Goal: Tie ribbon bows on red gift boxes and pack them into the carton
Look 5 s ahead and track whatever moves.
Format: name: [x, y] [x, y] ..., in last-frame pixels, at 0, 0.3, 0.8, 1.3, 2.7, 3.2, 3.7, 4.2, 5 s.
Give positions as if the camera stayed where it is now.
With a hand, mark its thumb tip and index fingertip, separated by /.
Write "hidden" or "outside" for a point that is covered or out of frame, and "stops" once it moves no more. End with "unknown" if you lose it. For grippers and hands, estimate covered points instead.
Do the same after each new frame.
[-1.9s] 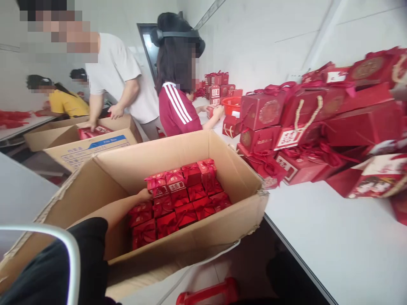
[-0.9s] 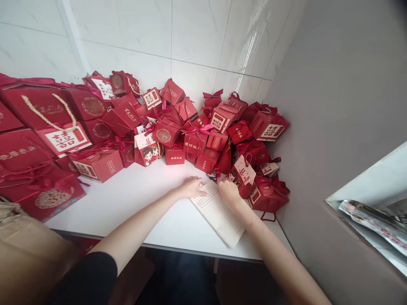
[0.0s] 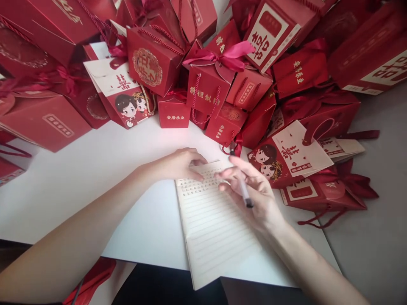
black and clear pen: [244, 190] [242, 180] [250, 182] [248, 182] [207, 187] [228, 167] [249, 176] stops
red gift box with gold lettering and ribbon: [41, 119] [41, 119] [41, 119] [41, 119] [40, 124] [65, 138] [204, 225] [202, 227] hidden
left hand: [205, 181]/[207, 167] [204, 182]/[205, 166] [203, 182]/[205, 167] [202, 181]/[205, 167] [27, 116]/outside [68, 151]/outside [198, 298]/[177, 179] [161, 218]/[153, 238] unknown
right hand: [234, 179]/[230, 167] [255, 159]/[222, 172] [213, 178]/[225, 191] [214, 180]/[226, 192] [201, 209]/[192, 201] [235, 174]/[223, 169] [242, 179]/[232, 194] [250, 201]/[247, 205] unknown

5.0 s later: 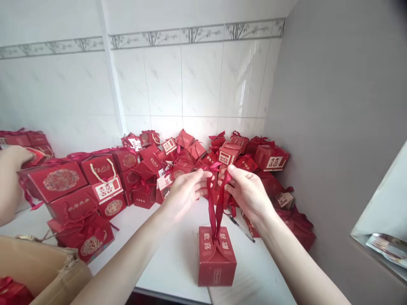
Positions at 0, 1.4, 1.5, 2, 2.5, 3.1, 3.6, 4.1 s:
left hand: [203, 168]/[206, 176] [211, 238]/[212, 239] [212, 237]/[214, 238] [211, 235]/[212, 239] [214, 236]/[215, 239] [212, 232]/[212, 236] [214, 238]/[214, 239] [216, 239]/[218, 240]
right hand: [232, 162]/[228, 171] [222, 239]/[221, 243] [222, 239]/[221, 241] [222, 238]/[220, 240] [222, 239]/[221, 239] [219, 235]/[222, 239] stops

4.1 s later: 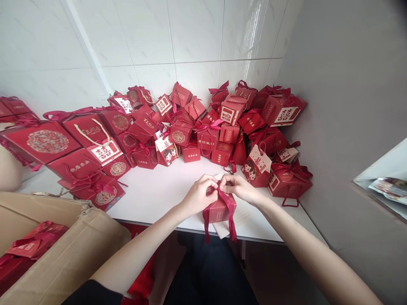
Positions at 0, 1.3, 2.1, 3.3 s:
right hand: [217, 188]/[223, 191] [225, 190]/[229, 190] [223, 194]/[227, 193] [263, 156]/[265, 157]

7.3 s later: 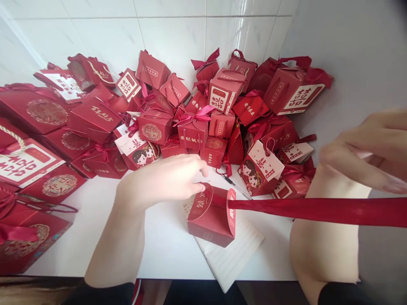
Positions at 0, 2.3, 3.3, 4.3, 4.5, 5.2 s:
red gift box with gold lettering and ribbon: [212, 216] [210, 220] [209, 217] [208, 225] [208, 226] [205, 226]
left hand: [203, 183]/[204, 183] [185, 134]/[186, 154] [197, 100]/[195, 102] [231, 126]/[244, 114] [233, 132]/[248, 120] [209, 105]/[218, 112]

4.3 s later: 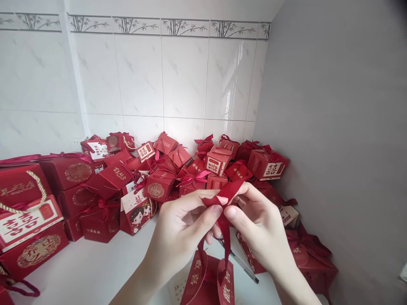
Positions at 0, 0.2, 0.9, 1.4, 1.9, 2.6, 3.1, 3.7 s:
left hand: [221, 205]/[228, 197] [222, 209]/[230, 201] [209, 190]/[214, 192] [215, 197]/[220, 208] [219, 204]/[226, 207] [212, 196]/[219, 196] [226, 207]/[234, 208] [229, 207]/[235, 211]
right hand: [225, 205]/[228, 204] [223, 204]/[226, 214] [231, 214]/[226, 216] [215, 223]/[218, 201] [217, 216]/[209, 200] [222, 204]/[216, 186] [238, 191]/[238, 188] [244, 195]/[244, 198]

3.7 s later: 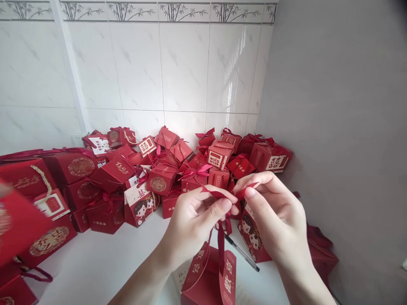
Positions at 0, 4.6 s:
red gift box with gold lettering and ribbon: [209, 277] [213, 286]
right hand: [246, 187]/[247, 190] [174, 156]/[194, 122]

